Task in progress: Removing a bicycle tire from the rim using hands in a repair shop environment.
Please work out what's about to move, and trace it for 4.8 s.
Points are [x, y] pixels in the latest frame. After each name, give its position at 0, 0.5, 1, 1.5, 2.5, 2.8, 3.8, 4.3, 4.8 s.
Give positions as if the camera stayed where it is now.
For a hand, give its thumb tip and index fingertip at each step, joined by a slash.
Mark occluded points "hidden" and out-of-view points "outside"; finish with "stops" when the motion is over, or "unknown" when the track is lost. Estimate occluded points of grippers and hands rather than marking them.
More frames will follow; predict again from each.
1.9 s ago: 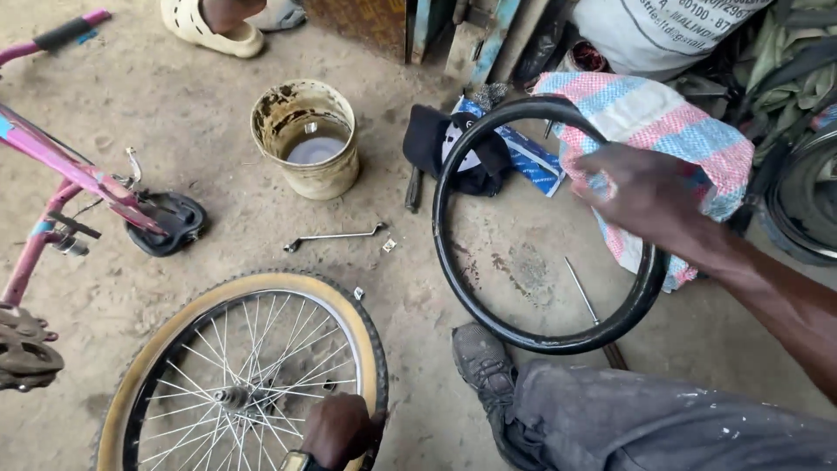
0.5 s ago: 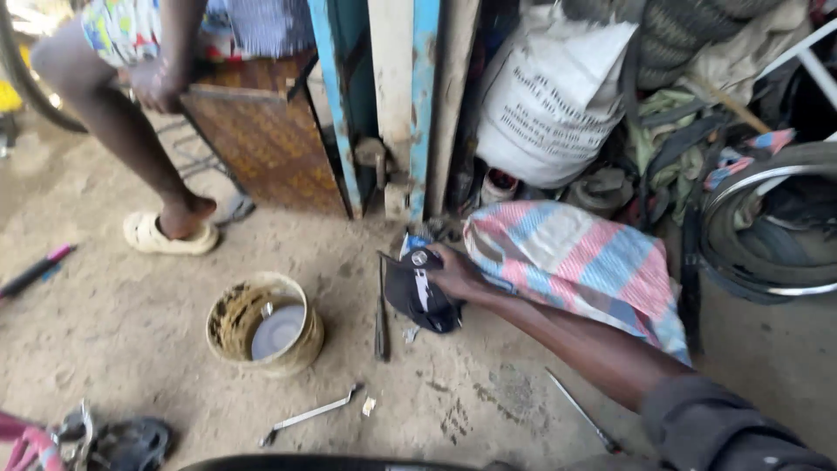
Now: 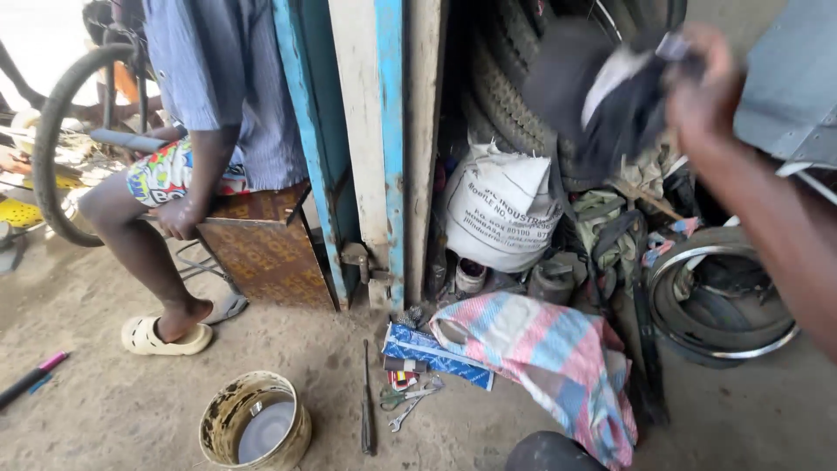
right hand: [680, 68]/[682, 34] outside outside outside outside outside outside outside outside

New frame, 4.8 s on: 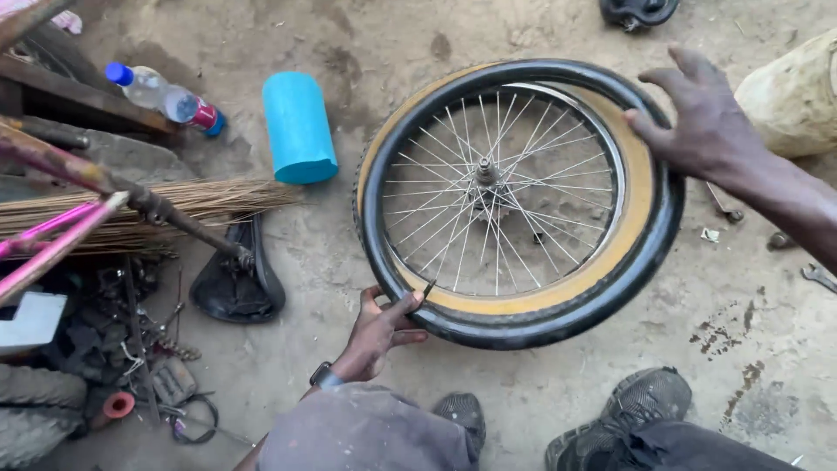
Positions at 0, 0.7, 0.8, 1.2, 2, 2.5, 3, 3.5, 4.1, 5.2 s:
black inner tube: [522, 204] [513, 211] [519, 215] [503, 205] [542, 193] [539, 188] [559, 192] [571, 208] [613, 242] [617, 255]
spoked bicycle wheel with tan-wall tire: [489, 191] [489, 191] [514, 194] [523, 183] [541, 204] [530, 206] [544, 215] [548, 227] [601, 262] [616, 278]
left hand: [417, 292]/[392, 287] [391, 249]/[366, 247] [407, 259]/[381, 259] [444, 244]/[413, 255] [466, 323]/[432, 282] [437, 315]/[463, 277] [459, 333]/[471, 303] [490, 362]/[483, 328] [602, 381]/[591, 363] [634, 401]/[613, 375]
right hand: [627, 116]/[640, 80] [531, 352]/[494, 318] [553, 354]/[513, 315] [512, 330]/[477, 288] [509, 320]/[507, 303] [528, 298]/[515, 279] [519, 399]/[526, 321] [534, 390]/[528, 338] [641, 399]/[633, 391] [669, 441]/[667, 408]

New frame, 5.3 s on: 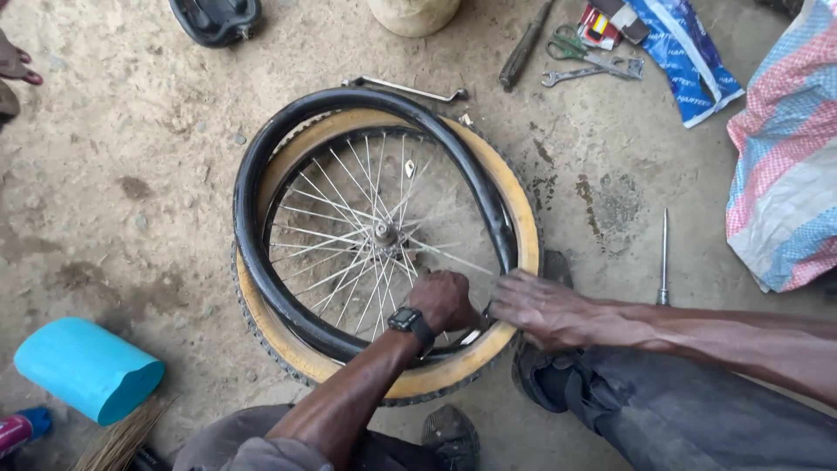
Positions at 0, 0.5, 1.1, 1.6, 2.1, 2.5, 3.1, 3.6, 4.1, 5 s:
black inner tube: [375, 225] [380, 222] [379, 225] [382, 219] [391, 194] [397, 185] [409, 175] [399, 180] [405, 183] [408, 226]
spoked bicycle wheel with tan-wall tire: [386, 246] [390, 244] [389, 247] [390, 242] [394, 216] [397, 209] [407, 202] [397, 202] [403, 206] [409, 241]
left hand: [475, 320]/[458, 311] [475, 317]/[460, 306] [493, 329]/[457, 308] [508, 321]/[462, 304] [514, 277]/[481, 280] [507, 295]/[481, 282] [501, 291]/[477, 276] [494, 293]/[471, 275] [517, 268]/[515, 260] [484, 307]/[491, 310]
right hand: [526, 329]/[495, 308] [522, 297]/[502, 287] [520, 325]/[497, 315] [524, 319]/[515, 311] [548, 290]/[515, 264] [541, 308]/[523, 287] [539, 300]/[528, 277] [543, 295]/[527, 272] [551, 259]/[531, 256] [513, 331]/[487, 315]

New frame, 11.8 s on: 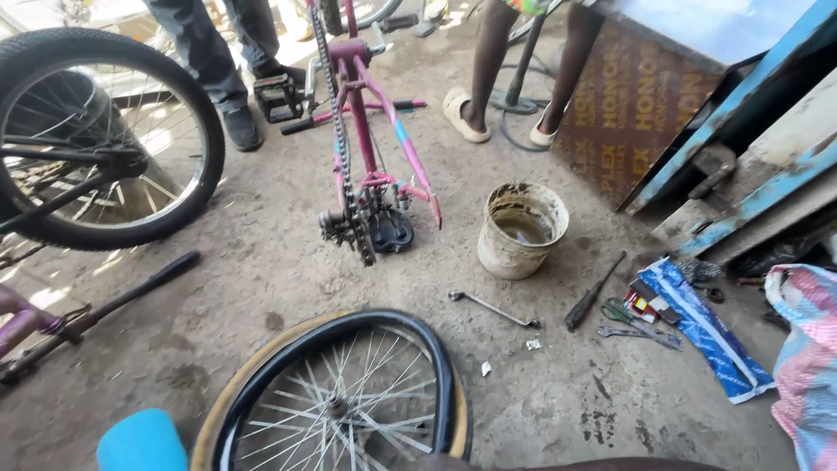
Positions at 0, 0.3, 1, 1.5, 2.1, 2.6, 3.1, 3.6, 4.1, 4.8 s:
black inner tube: [335, 412] [327, 427] [322, 437] [320, 437] [330, 434] [329, 447] [313, 450] [307, 455] [312, 456] [319, 452]
spoked bicycle wheel with tan-wall tire: [335, 416] [322, 427] [318, 441] [313, 441] [324, 439] [327, 450] [312, 453] [306, 456] [314, 458] [323, 452]
right hand: outside/[421, 464] outside/[413, 465] outside outside outside outside outside outside outside outside

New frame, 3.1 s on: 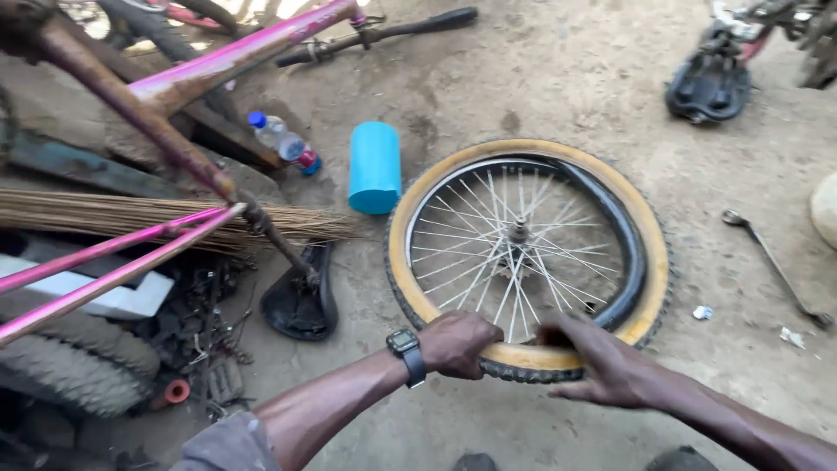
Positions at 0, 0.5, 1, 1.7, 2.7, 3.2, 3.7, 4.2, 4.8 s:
black inner tube: [526, 251] [517, 250] [519, 254] [519, 256] [529, 272] [525, 271] stops
spoked bicycle wheel with tan-wall tire: [523, 253] [515, 250] [520, 257] [523, 258] [530, 272] [527, 271] [525, 272] [523, 275] [525, 281]
left hand: [477, 365]/[487, 353] [499, 370]/[515, 347] [514, 391]/[521, 358] [472, 367]/[495, 356] [481, 384]/[502, 387] [476, 375]/[496, 381] [457, 377]/[492, 378] [472, 397]/[486, 388] [469, 416]/[483, 383]
right hand: [549, 398]/[538, 341] [567, 375]/[554, 333] [542, 407]/[535, 353] [563, 374]/[572, 353] [554, 412]/[543, 388] [542, 413]/[530, 394] [565, 407]/[550, 383] [568, 416]/[564, 406] [570, 421]/[562, 399]

